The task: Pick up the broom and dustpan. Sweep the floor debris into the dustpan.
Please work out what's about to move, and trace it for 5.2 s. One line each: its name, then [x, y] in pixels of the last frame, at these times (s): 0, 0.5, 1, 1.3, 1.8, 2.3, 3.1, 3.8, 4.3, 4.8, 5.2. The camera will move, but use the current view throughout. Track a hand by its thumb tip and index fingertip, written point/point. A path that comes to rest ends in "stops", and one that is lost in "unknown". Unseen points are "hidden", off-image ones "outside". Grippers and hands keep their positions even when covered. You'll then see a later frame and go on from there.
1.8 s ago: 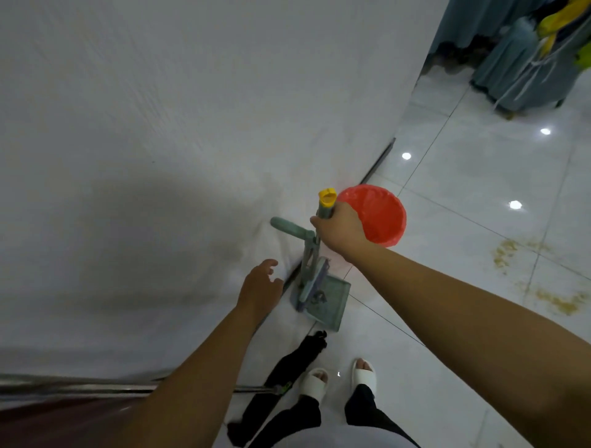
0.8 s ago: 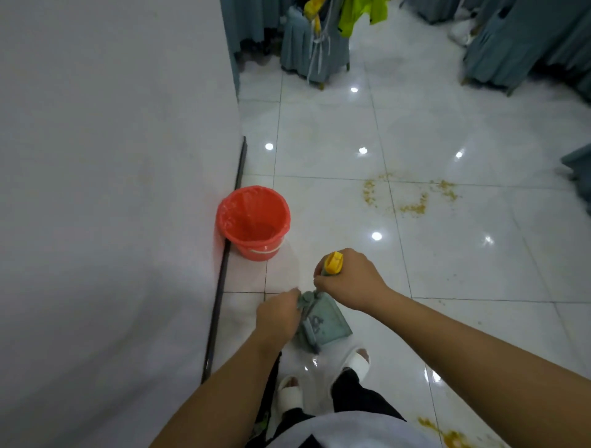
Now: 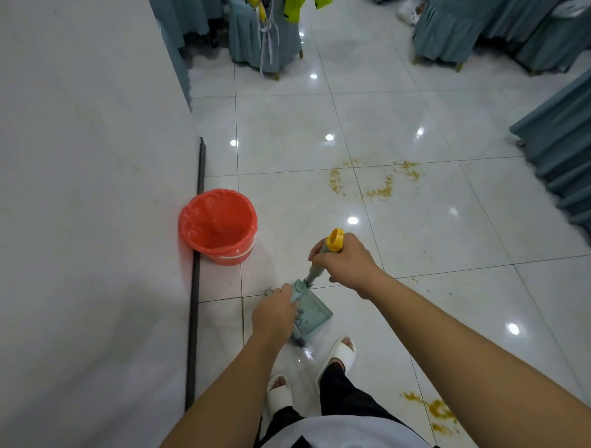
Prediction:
green broom with yellow handle tip: [312, 276] [313, 271] [338, 281] [344, 300] [352, 334] [351, 349] [445, 321] [482, 221] [500, 206] [472, 195] [461, 172]
green long-handled dustpan: [309, 311] [311, 313] [302, 319] [306, 324] [309, 334] [311, 339] [373, 270] [400, 185] [409, 172] [416, 169] [417, 168]
left hand: [294, 296]/[288, 295] [294, 292]/[289, 297] [285, 316]/[282, 316] [289, 316]/[283, 316] [298, 310]/[297, 302] [298, 323]/[301, 303] [351, 265]/[340, 260] [383, 181]/[387, 178] [393, 157]/[389, 155] [393, 158]/[393, 154] [392, 157]/[397, 152]
right hand: [319, 262]/[311, 266] [317, 251]/[312, 253] [367, 250]/[363, 250] [370, 279]/[367, 280] [398, 360]/[392, 344] [378, 389]/[377, 387] [461, 349]/[458, 347] [487, 247]/[487, 249] [494, 219]/[494, 226] [464, 205]/[460, 210] [457, 189]/[455, 189]

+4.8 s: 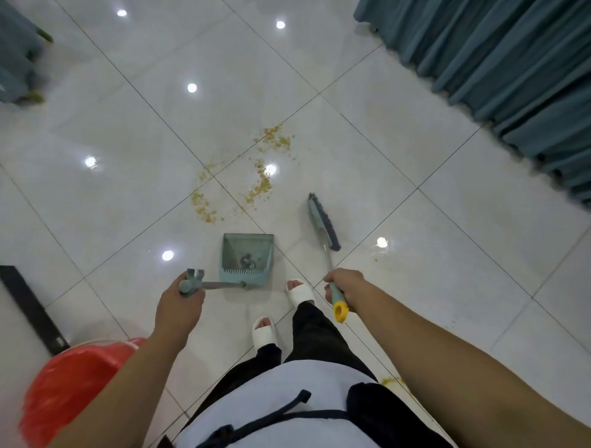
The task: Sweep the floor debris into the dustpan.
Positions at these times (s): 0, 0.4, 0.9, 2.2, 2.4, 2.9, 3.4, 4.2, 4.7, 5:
green broom with yellow handle tip: [329, 254] [298, 245] [321, 218] [304, 126] [290, 135] [294, 81] [284, 84] [262, 179] [238, 126] [216, 82]
green long-handled dustpan: [246, 261] [244, 265] [228, 266] [233, 140] [227, 142] [214, 148] [206, 141] [174, 199] [121, 202] [110, 169]
bunch of yellow crumbs: [253, 178] [253, 178] [253, 178] [253, 178] [251, 173] [252, 173] [253, 179] [249, 192] [246, 187] [246, 187]
left hand: [198, 292]/[199, 274] [195, 294]/[199, 279] [186, 278]/[186, 269] [201, 183]/[195, 170] [193, 183]/[186, 172] [183, 184]/[177, 173] [178, 194]/[173, 178] [128, 228]/[129, 222] [81, 226]/[84, 219] [66, 208]/[64, 199]
right hand: [325, 284]/[325, 282] [303, 279]/[302, 279] [326, 242]/[326, 240] [313, 159]/[314, 156] [310, 162]/[309, 161] [318, 102]/[313, 102] [300, 109]/[301, 107] [286, 204]/[289, 203] [272, 140]/[272, 139] [238, 105]/[241, 105]

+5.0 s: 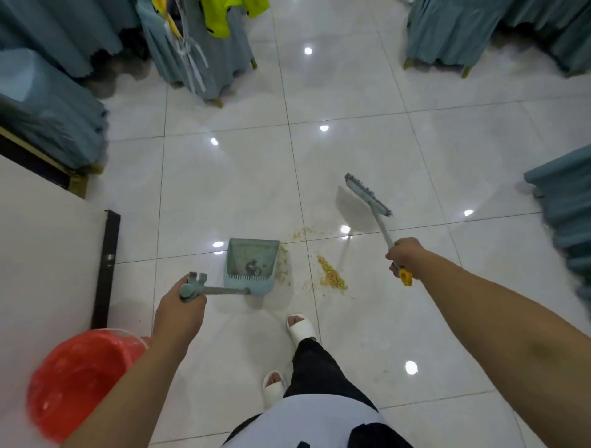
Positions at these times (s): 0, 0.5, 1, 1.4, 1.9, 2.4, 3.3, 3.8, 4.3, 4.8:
green broom with yellow handle tip: [381, 224] [353, 225] [327, 289] [313, 289] [255, 252] [264, 296] [263, 266] [335, 337] [365, 317] [342, 370]
green long-handled dustpan: [251, 267] [247, 229] [219, 227] [187, 245] [162, 274] [151, 285] [141, 294] [170, 307] [194, 334] [201, 345]
bunch of yellow crumbs: [330, 274] [330, 274] [322, 273] [303, 268] [264, 260] [268, 269] [260, 274] [312, 302] [319, 314] [309, 312]
left hand: [199, 290]/[202, 275] [196, 259]/[198, 245] [170, 234]/[174, 229] [140, 238]/[147, 237] [115, 269]/[120, 268] [104, 276]/[107, 280] [89, 308]/[92, 313] [111, 332]/[111, 340] [134, 369]/[135, 379] [131, 365]/[130, 371]
right hand: [391, 259]/[391, 255] [358, 264]/[358, 263] [355, 350]/[354, 328] [345, 360]/[346, 335] [279, 288]/[281, 278] [300, 341]/[303, 330] [293, 297]/[297, 296] [395, 402]/[384, 378] [410, 371]/[403, 352] [352, 437]/[355, 424]

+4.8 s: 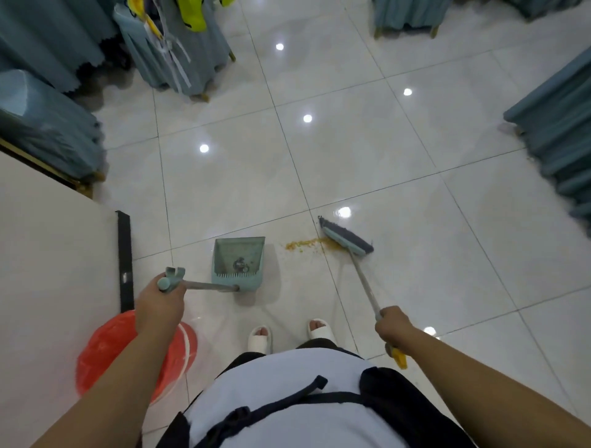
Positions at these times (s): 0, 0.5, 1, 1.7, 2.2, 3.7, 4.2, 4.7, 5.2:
green broom with yellow handle tip: [364, 280] [359, 278] [338, 256] [256, 272] [257, 254] [312, 266] [336, 244] [328, 264] [314, 310]
green long-handled dustpan: [237, 264] [225, 261] [212, 265] [187, 276] [178, 285] [206, 286] [206, 286] [206, 286] [198, 293]
bunch of yellow crumbs: [325, 244] [312, 248] [312, 248] [253, 251] [239, 254] [280, 254] [290, 257] [290, 257] [265, 281]
left hand: [182, 280]/[183, 284] [178, 260]/[180, 262] [163, 263]/[166, 271] [125, 280]/[130, 281] [108, 291]/[110, 291] [193, 341]/[195, 325] [206, 313]/[207, 303] [144, 300]/[130, 272] [113, 296]/[112, 293]
right hand: [381, 328]/[383, 322] [379, 319]/[381, 308] [326, 288]/[333, 283] [256, 295]/[269, 291] [272, 292]/[282, 273] [376, 279]/[362, 274] [396, 275]/[386, 261] [361, 306]/[358, 295] [349, 350]/[349, 332]

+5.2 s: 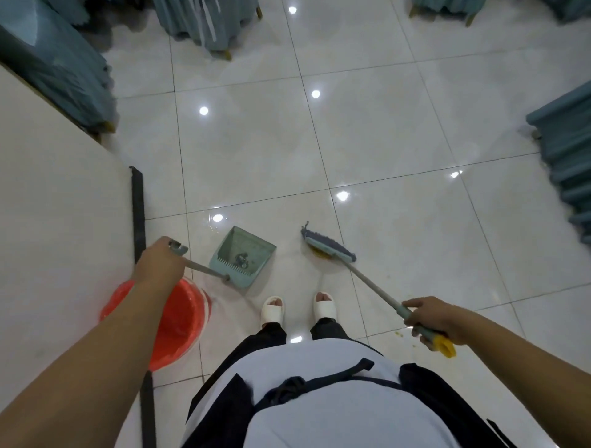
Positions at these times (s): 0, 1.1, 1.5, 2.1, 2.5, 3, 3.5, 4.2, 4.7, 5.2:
green broom with yellow handle tip: [371, 285] [371, 271] [362, 259] [308, 258] [341, 257] [324, 257] [335, 253] [322, 258] [339, 257] [360, 246]
green long-handled dustpan: [241, 259] [273, 246] [276, 240] [272, 240] [275, 241] [274, 240] [272, 241] [270, 241] [272, 244] [282, 255]
bunch of yellow crumbs: [319, 253] [320, 241] [320, 241] [287, 233] [290, 232] [289, 230] [284, 232] [280, 234] [276, 236] [293, 248]
left hand: [180, 254]/[176, 250] [235, 209]/[243, 209] [235, 204]/[244, 202] [236, 204]/[246, 201] [231, 206]/[238, 189] [231, 209]/[229, 201] [229, 208]/[230, 202] [230, 205]/[231, 201] [235, 218]/[224, 219] [217, 299]/[215, 295]
right hand: [410, 323]/[404, 307] [381, 289]/[382, 293] [357, 279]/[362, 276] [318, 277]/[319, 277] [360, 278]/[358, 278] [324, 279]/[328, 275] [362, 273]/[355, 268] [342, 279]/[336, 275] [355, 281]/[351, 278] [375, 270]/[374, 268]

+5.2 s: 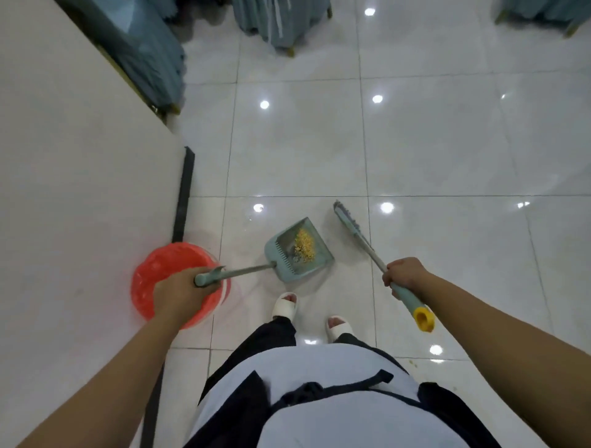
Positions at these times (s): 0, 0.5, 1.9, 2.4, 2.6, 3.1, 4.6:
green broom with yellow handle tip: [375, 257] [386, 293] [375, 327] [371, 298] [367, 319] [368, 303] [322, 326]
green long-handled dustpan: [297, 251] [310, 278] [281, 352] [286, 337] [286, 334] [282, 345] [243, 403]
bunch of yellow crumbs: [304, 245] [309, 265] hidden hidden hidden hidden hidden
left hand: [221, 277]/[221, 274] [242, 407]/[238, 408] [237, 411]/[234, 404] [250, 340]/[242, 330] [249, 339]/[239, 323] [242, 354]/[239, 353] [184, 445]/outside
right hand: [385, 285]/[386, 283] [410, 326]/[401, 305] [389, 361]/[387, 351] [384, 320]/[387, 309] [391, 343]/[391, 336] [407, 320]/[399, 310] [339, 344]/[345, 336]

